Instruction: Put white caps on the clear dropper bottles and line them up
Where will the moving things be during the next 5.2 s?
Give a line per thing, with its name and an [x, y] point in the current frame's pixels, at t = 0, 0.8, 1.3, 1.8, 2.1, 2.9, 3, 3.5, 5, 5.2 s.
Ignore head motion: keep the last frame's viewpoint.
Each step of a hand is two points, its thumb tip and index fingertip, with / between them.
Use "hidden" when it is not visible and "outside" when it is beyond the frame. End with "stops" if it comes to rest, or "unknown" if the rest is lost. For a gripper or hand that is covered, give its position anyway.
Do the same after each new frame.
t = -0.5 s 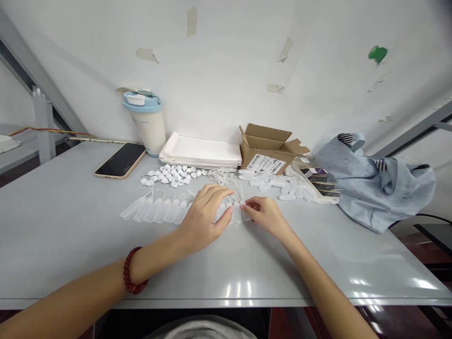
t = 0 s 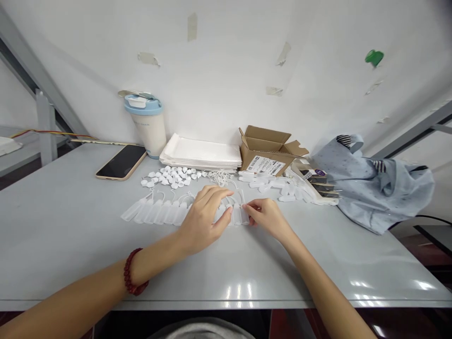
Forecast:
clear dropper bottle: hidden hidden [285, 197] [274, 195] [268, 190] [238, 202] [237, 203] [236, 203] [238, 213] [240, 214]
white cap with thin tether: hidden hidden hidden [231, 175] [221, 157] [226, 180] [226, 180] [231, 189] [237, 201] [238, 202]
left hand: [229, 206]/[236, 195] [207, 186]/[220, 182] [212, 189]/[220, 190] [226, 190]/[230, 197] [215, 163]/[231, 151] [216, 192]/[230, 175] [217, 194]/[232, 177] [221, 206]/[238, 186] [236, 220]/[242, 202] [236, 222]/[243, 204]
right hand: [244, 205]/[244, 216] [268, 197]/[264, 196] [296, 203]/[284, 194] [278, 201]/[272, 195] [272, 194]/[269, 188] [240, 208]/[237, 197] [238, 209]/[237, 196] [236, 212]/[238, 192] [236, 209]/[238, 203] [237, 207]/[238, 205]

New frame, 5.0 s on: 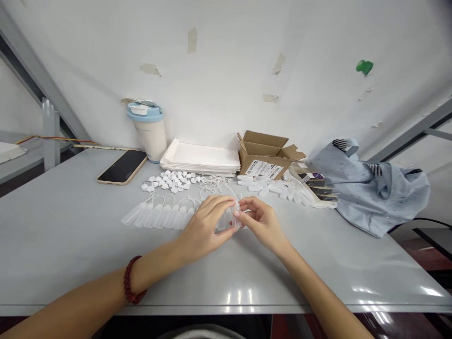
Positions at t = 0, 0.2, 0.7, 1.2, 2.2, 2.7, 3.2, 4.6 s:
clear dropper bottle: [237, 217] [239, 218] [256, 214] [252, 220] stops
clear dropper bottle: hidden hidden hidden hidden [266, 194] [265, 193] [267, 195] [245, 200]
white cap with thin tether: [236, 204] [237, 206] [255, 204] [249, 210] stops
white cap with thin tether: hidden hidden hidden hidden hidden [216, 182] [204, 176] [221, 195]
left hand: [235, 224]/[240, 206] [235, 225]/[241, 208] [228, 217]/[237, 201] [224, 214]/[233, 199] [205, 184]/[208, 185] [216, 184]/[218, 189] [207, 175]/[206, 176] [221, 197]/[220, 199]
right hand: [234, 213]/[237, 206] [236, 211]/[237, 209] [254, 208]/[257, 211] [250, 216]/[252, 220] [269, 199]/[264, 192] [264, 194]/[261, 193] [266, 193]/[265, 195] [245, 205]/[244, 195]

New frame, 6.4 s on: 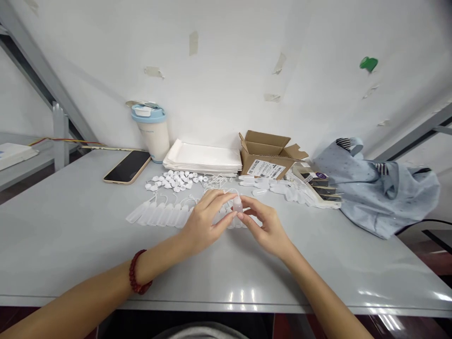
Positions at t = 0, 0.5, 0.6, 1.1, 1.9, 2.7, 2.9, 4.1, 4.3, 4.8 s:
clear dropper bottle: [238, 208] [239, 212] [239, 213] [239, 215] [262, 214] [260, 219] stops
white cap with thin tether: [237, 199] [240, 200] [240, 201] [240, 204] [260, 204] [257, 210] stops
left hand: [232, 210]/[239, 198] [240, 223]/[244, 201] [240, 223]/[243, 200] [242, 226]/[245, 204] [233, 215]/[241, 198] [229, 212]/[239, 196] [222, 203]/[231, 190] [229, 197]/[221, 209] [228, 198]/[220, 210] [227, 187]/[236, 191]
right hand: [239, 213]/[232, 199] [239, 213]/[236, 196] [239, 214]/[236, 200] [240, 214]/[236, 206] [262, 209]/[260, 214] [259, 215]/[257, 215] [260, 209]/[259, 213] [264, 199]/[254, 193] [264, 197]/[255, 188] [252, 195]/[258, 193]

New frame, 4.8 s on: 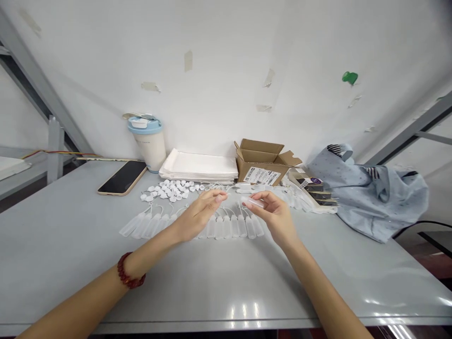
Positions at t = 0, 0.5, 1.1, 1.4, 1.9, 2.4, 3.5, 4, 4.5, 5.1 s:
clear dropper bottle: [253, 202] [245, 208] [244, 206] [246, 211] [235, 220] [237, 216] [265, 225] stops
white cap with thin tether: [225, 195] [234, 202] [239, 202] [236, 205] [225, 213] [229, 212] [260, 217] stops
left hand: [222, 196]/[232, 200] [227, 206]/[240, 203] [235, 230]/[244, 211] [231, 212]/[236, 208] [231, 211]/[233, 211] [228, 213]/[228, 203] [218, 204]/[219, 196] [210, 197]/[210, 191] [201, 197]/[208, 200] [206, 199]/[209, 209]
right hand: [248, 204]/[254, 201] [240, 208]/[243, 202] [241, 206]/[240, 200] [239, 211]/[239, 204] [231, 224]/[229, 213] [238, 216]/[234, 207] [263, 219]/[263, 220] [267, 216]/[265, 222] [279, 200]/[274, 195] [281, 204]/[275, 196]

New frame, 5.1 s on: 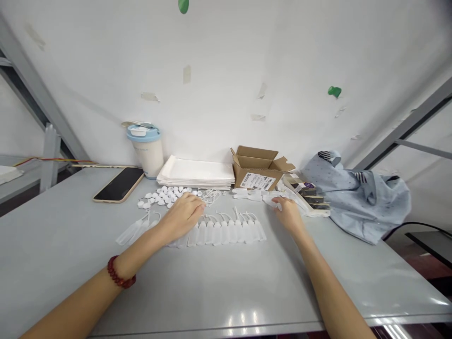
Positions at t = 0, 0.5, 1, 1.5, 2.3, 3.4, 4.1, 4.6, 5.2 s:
clear dropper bottle: [273, 203] [270, 200] [253, 201] [243, 208] [230, 223] [201, 274] [201, 285] [166, 284] [152, 282]
white cap with thin tether: hidden [203, 194] [196, 180] [200, 191] [226, 214] [201, 260] [201, 265] [170, 263] [161, 263]
left hand: [204, 205]/[207, 215] [201, 199]/[207, 193] [200, 196]/[200, 174] [203, 202]/[205, 185] [220, 218]/[229, 217] [192, 288]/[201, 265] [199, 298]/[204, 262] [158, 296]/[176, 264] [140, 296]/[169, 259]
right hand: [277, 208]/[271, 201] [272, 204]/[267, 197] [254, 205]/[252, 197] [246, 211]/[242, 205] [231, 228]/[226, 212] [200, 276]/[199, 263] [200, 277]/[199, 269] [194, 288]/[192, 280] [195, 287]/[190, 281]

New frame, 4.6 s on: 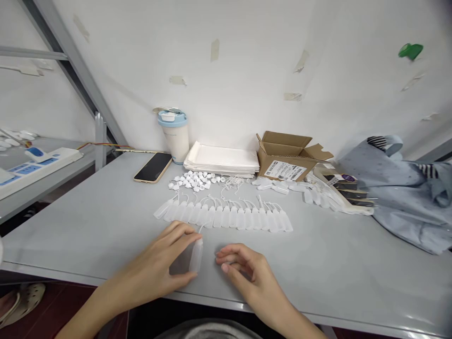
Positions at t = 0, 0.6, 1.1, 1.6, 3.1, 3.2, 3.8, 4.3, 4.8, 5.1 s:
clear dropper bottle: [196, 256] [185, 253] stops
clear dropper bottle: hidden hidden hidden [303, 190] [272, 185] [267, 191] [245, 213] [246, 217] [245, 216] [248, 211]
white cap with thin tether: [199, 239] [191, 238] [188, 239] [188, 239] [188, 239] [188, 239] [188, 239] [188, 239] [188, 239] hidden
white cap with thin tether: hidden hidden hidden [223, 182] [234, 171] [232, 174] [235, 194] [240, 208] [241, 208] [244, 203]
left hand: [189, 265]/[204, 240] [175, 262]/[198, 236] [177, 260]/[193, 227] [219, 187]/[220, 193] [236, 169]/[233, 173] [234, 175]/[229, 180] [236, 192]/[232, 198] [246, 208]/[244, 204] [245, 212]/[245, 204] [242, 208]/[243, 204]
right hand: [222, 264]/[219, 257] [222, 263]/[217, 258] [245, 239]/[240, 236] [297, 186]/[292, 185] [276, 190]/[270, 184] [271, 196]/[266, 185] [248, 223]/[244, 203] [247, 226]/[240, 206] [247, 226]/[243, 205] [249, 220]/[246, 204]

